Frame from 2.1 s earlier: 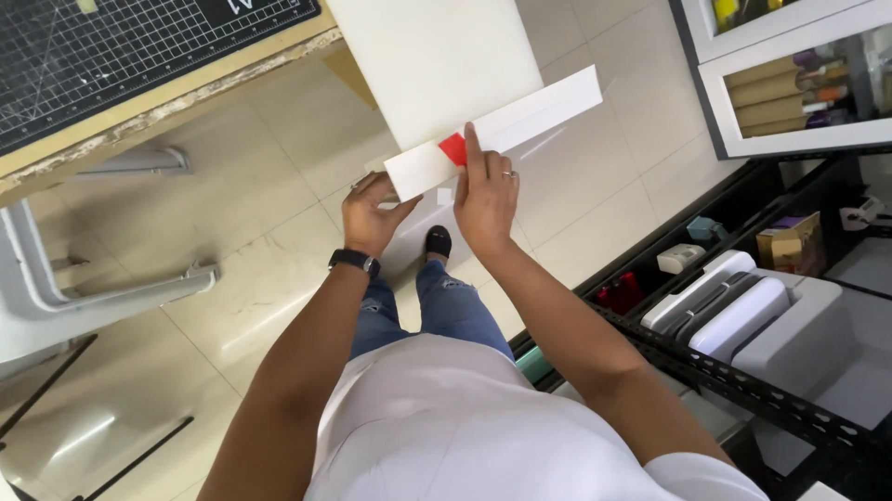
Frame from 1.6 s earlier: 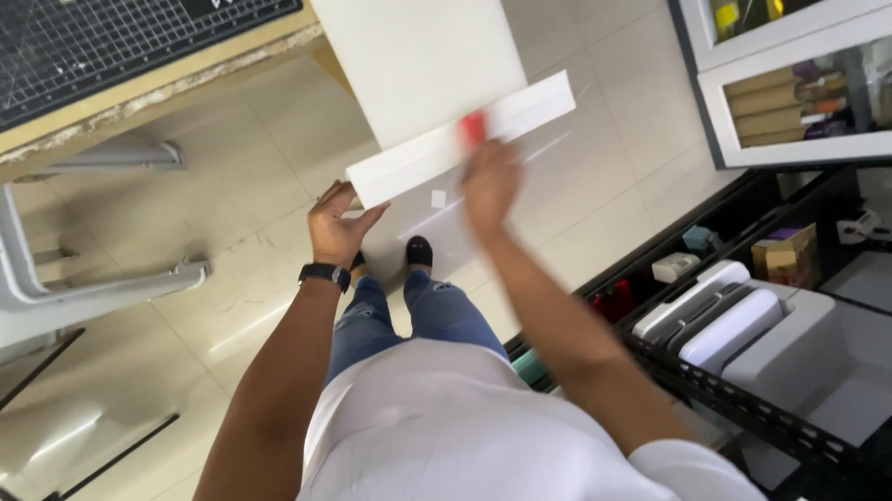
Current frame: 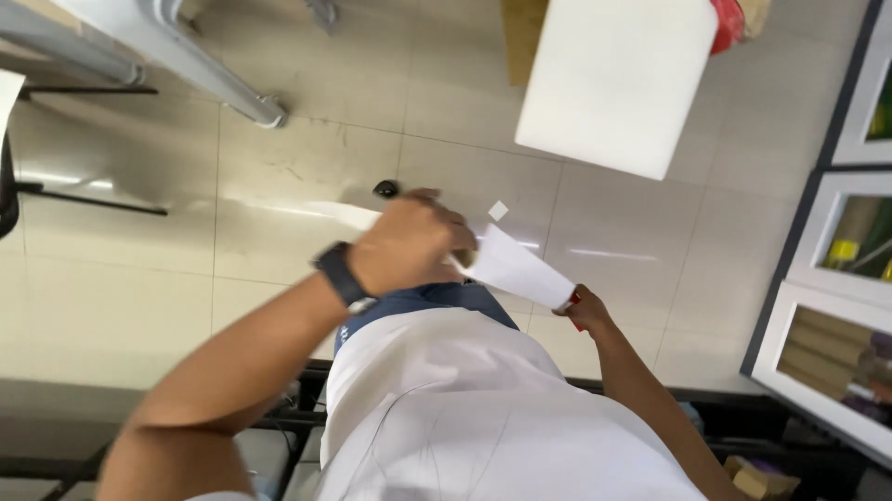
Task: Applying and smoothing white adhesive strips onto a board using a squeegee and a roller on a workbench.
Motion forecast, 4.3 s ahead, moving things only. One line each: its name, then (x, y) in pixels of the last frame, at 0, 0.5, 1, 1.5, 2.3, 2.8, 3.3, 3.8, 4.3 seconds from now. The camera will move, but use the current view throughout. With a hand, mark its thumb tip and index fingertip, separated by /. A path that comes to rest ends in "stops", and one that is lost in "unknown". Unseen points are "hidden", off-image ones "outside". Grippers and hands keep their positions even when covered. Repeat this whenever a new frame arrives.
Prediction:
red squeegee: (574, 306) (496, 215) (377, 118) outside outside outside outside outside outside
white paper-covered box tray: (481, 257) (339, 83) outside outside outside outside outside outside outside
right hand: (550, 311)/(566, 291) (488, 240)/(494, 204) (372, 145)/(372, 106) (289, 8)/outside outside outside outside outside outside

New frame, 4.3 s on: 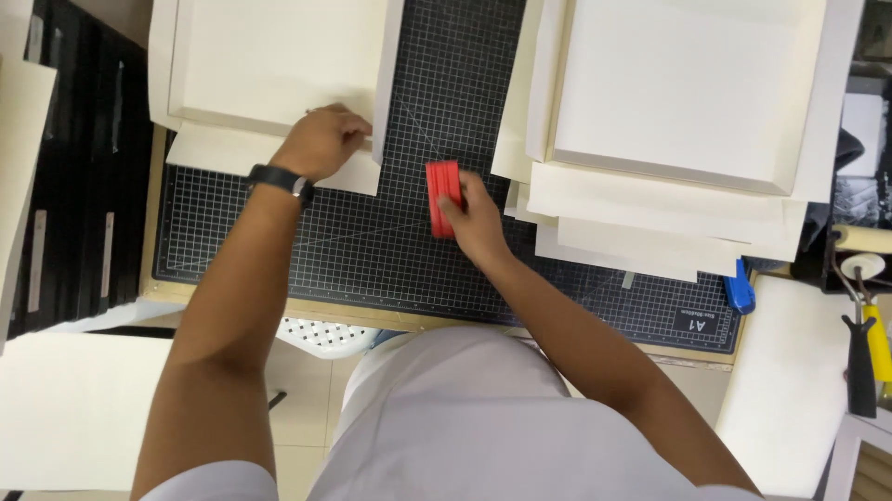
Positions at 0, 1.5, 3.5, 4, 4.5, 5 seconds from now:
red squeegee: (443, 198) (448, 185) outside outside (712, 493) (726, 497)
white paper-covered box tray: (683, 77) (683, 77) (718, 261) outside (686, 434) (678, 436)
left hand: (361, 137)/(370, 133) (378, 71)/(381, 33) outside outside outside/(770, 493) outside
right hand: (437, 194)/(448, 173) (440, 182)/(450, 168) outside outside outside/(735, 490) outside/(733, 498)

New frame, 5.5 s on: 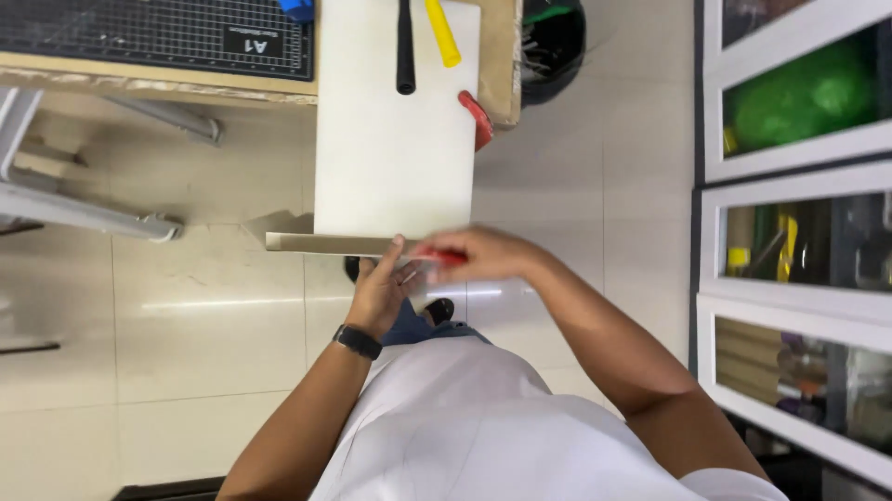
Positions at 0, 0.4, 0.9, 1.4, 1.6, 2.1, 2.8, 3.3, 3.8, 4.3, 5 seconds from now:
red squeegee: (443, 257) (394, 153) (410, 147) stops
yellow-handled glue roller: (439, 25) (439, 25) outside outside outside outside outside (515, 243) (506, 256) (521, 256) (474, 258)
white paper-covered box tray: (369, 246) (374, 245) (382, 229) (394, 220) (395, 221) (398, 219) (390, 253) (375, 266) (373, 269) stops
left hand: (402, 234)/(385, 244) (406, 220)/(390, 233) (424, 233)/(390, 230) (434, 230)/(400, 220) (427, 235)/(414, 237) (421, 237)/(418, 265) (410, 254)/(387, 261) (398, 262)/(393, 262) (396, 264)/(392, 263) (396, 266)/(391, 264) (393, 273)/(395, 267)
right hand: (430, 287)/(415, 257) (390, 171)/(371, 132) (442, 16)/outside outside outside outside outside (550, 249)/(526, 246) (539, 267)/(513, 260) (555, 270)/(529, 262) (511, 272)/(483, 262)

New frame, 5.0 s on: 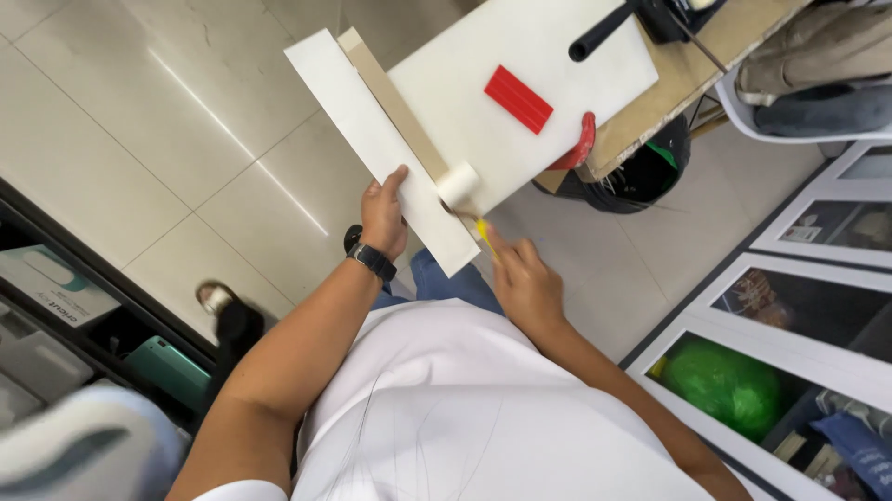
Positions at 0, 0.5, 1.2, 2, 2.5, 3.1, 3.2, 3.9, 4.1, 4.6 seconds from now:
yellow-handled glue roller: (479, 224) (468, 206) (426, 154) (388, 103) (408, 84) (374, 72) (398, 105) (403, 97) (385, 69) (388, 80)
right hand: (498, 260)/(488, 230) (485, 243)/(476, 212) (441, 193)/(435, 155) (410, 145)/(397, 102) (423, 120)/(429, 105) (392, 105)/(389, 77) (412, 129)/(408, 101) (415, 121)/(415, 96) (399, 97)/(398, 66) (398, 107)/(398, 75)

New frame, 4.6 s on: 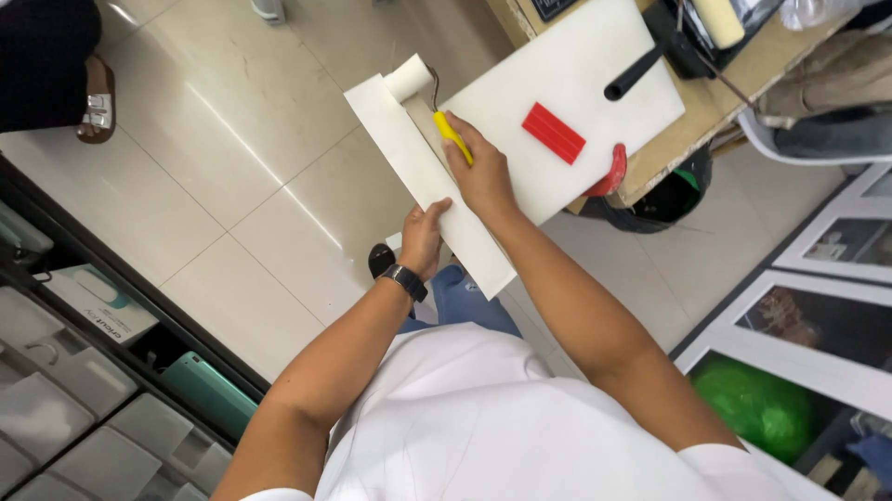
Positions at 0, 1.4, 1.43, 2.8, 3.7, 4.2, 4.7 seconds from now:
red squeegee: (553, 132) (553, 132) (553, 132) (553, 132) (553, 132) (543, 120) (501, 245)
yellow-handled glue roller: (439, 118) (470, 160) (477, 165) (558, 282) (709, 43) (694, 56) hidden
white paper-covered box tray: (436, 184) (434, 180) (434, 174) (431, 166) (463, 159) (480, 123) (478, 147)
left hand: (450, 195)/(452, 195) (444, 198)/(446, 193) (444, 198)/(445, 193) (439, 196)/(438, 190) (487, 185)/(478, 187) (477, 154)/(473, 163) (473, 170)/(509, 155)
right hand: (448, 142)/(448, 113) (481, 185)/(479, 160) (491, 200)/(489, 176) (567, 304)/(566, 281) (700, 83)/(707, 44) (551, 119)/(571, 77) (547, 186)/(520, 199)

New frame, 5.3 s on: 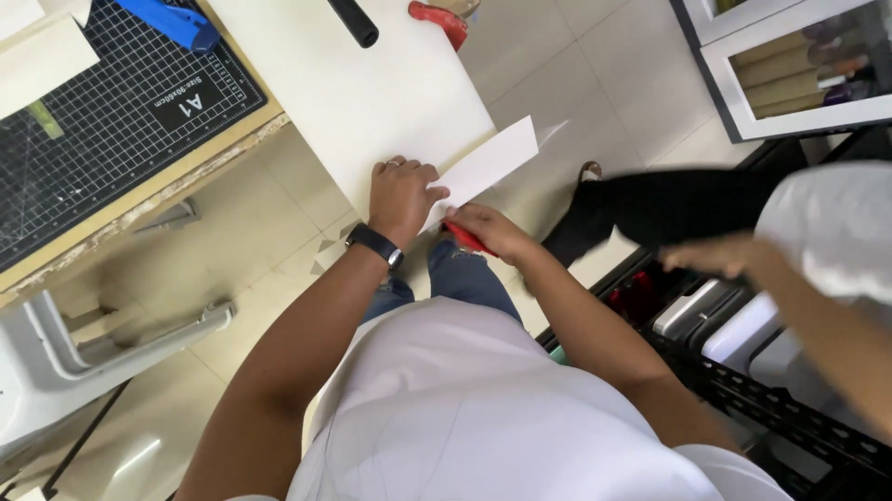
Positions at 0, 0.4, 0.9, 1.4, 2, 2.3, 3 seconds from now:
red squeegee: (467, 238) (464, 228) (466, 220) (487, 171) (519, 142) (524, 138) (511, 152)
left hand: (447, 191)/(434, 181) (442, 191)/(429, 181) (446, 245)/(450, 202) (426, 227)/(440, 186) (423, 226)/(440, 183) (422, 224)/(439, 182) (432, 235)/(402, 180)
right hand: (446, 210)/(454, 231) (453, 192)/(446, 225) (454, 193)/(461, 221) (505, 193)/(494, 162) (527, 168)/(533, 139) (534, 162)/(540, 131) (518, 177)/(527, 144)

